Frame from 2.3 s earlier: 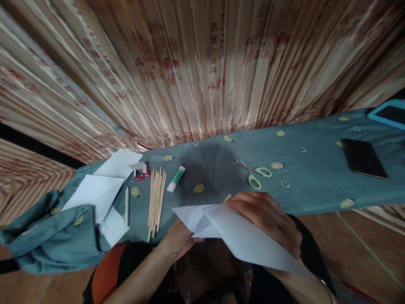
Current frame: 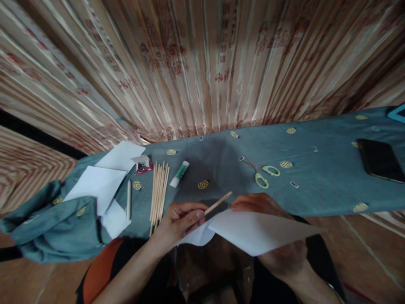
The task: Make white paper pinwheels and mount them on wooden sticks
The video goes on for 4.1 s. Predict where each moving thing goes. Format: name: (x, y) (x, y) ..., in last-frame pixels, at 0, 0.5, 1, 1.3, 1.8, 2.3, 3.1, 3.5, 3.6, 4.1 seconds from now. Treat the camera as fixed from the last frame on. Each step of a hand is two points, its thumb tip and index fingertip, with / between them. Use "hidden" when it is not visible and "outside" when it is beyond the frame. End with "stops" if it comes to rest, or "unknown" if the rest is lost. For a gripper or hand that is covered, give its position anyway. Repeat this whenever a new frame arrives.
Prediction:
white paper pinwheel: (228, 226) (228, 225) (226, 225) (226, 225) (225, 225) (225, 226) (213, 206) (209, 216) (210, 225) (208, 254)
wooden stick: (204, 214) (205, 215) (207, 217) (206, 217) (205, 217) (204, 218) (193, 223) (187, 245) (180, 263) hidden
left hand: (206, 213)/(210, 214) (206, 213)/(213, 219) (207, 216)/(213, 221) (207, 217)/(212, 220) (207, 218)/(211, 221) (206, 217)/(210, 218) (202, 215)/(198, 226) (196, 237)/(196, 241) (194, 254)/(195, 250) outside/(195, 272)
right hand: (242, 213)/(232, 213) (238, 213)/(231, 211) (237, 213)/(228, 213) (239, 215)/(230, 213) (240, 216)/(230, 214) (240, 219)/(231, 216) (218, 200)/(217, 196) (211, 218)/(214, 207) (209, 229)/(214, 213) (206, 267)/(211, 241)

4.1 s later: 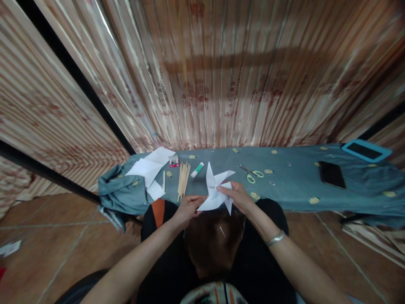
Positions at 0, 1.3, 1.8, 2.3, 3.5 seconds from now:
white paper pinwheel: (217, 189) (213, 196) stops
left hand: (210, 198)/(210, 201) (215, 210)/(214, 211) stops
right hand: (217, 188)/(218, 188) (214, 196)/(216, 195) (214, 198)/(216, 198) stops

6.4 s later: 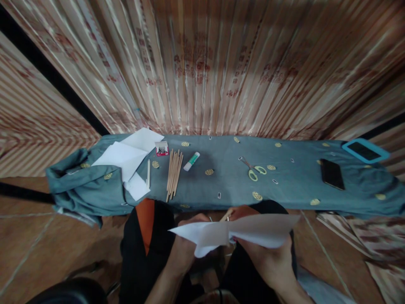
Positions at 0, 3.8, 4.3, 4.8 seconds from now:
white paper pinwheel: (227, 232) (209, 196) stops
right hand: (230, 230)/(227, 228) (209, 197)/(211, 192) stops

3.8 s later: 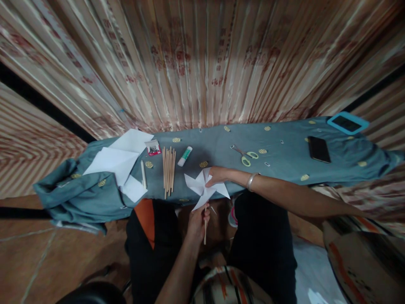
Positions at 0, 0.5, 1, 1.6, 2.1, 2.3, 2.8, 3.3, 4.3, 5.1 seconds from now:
white paper pinwheel: (206, 187) (205, 187) (205, 187) (204, 186) (205, 186) (206, 186) (202, 175) (203, 136) (211, 143) (206, 139)
wooden stick: (206, 220) (205, 219) (205, 219) (204, 218) (203, 220) (204, 220) (200, 210) (201, 167) (211, 169) (207, 166)
left hand: (209, 203)/(207, 203) (208, 204)/(207, 202) (209, 202)/(207, 203) (207, 211)/(206, 210) (207, 213)/(205, 212) (207, 214)/(206, 212) (205, 205)/(202, 203) (205, 165)/(203, 165) (214, 172)/(212, 172) (210, 172)/(206, 171)

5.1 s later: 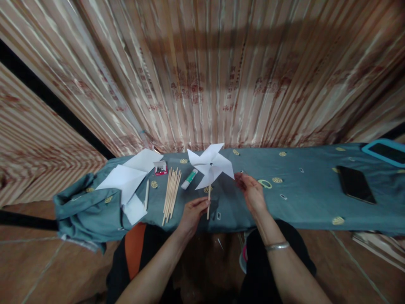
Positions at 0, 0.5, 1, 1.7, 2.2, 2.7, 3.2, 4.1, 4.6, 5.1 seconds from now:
right hand: (240, 174)/(238, 176) (231, 179)/(232, 179) (222, 185)/(224, 188) (214, 189)/(215, 194) (240, 175)/(240, 177) (233, 177)/(235, 178) (228, 181)/(230, 184) (219, 187)/(220, 192) stops

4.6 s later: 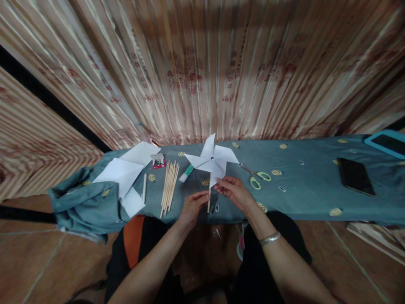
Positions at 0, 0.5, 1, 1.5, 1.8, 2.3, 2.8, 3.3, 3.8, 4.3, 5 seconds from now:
right hand: (217, 180)/(217, 184) (217, 181)/(217, 185) (213, 182)/(215, 188) (239, 166)/(240, 165) (235, 168)/(236, 169) (226, 176)/(228, 180) (216, 181)/(217, 187) (210, 184)/(213, 191) (240, 166)/(241, 167) (235, 168)/(235, 170) (226, 176)/(229, 180)

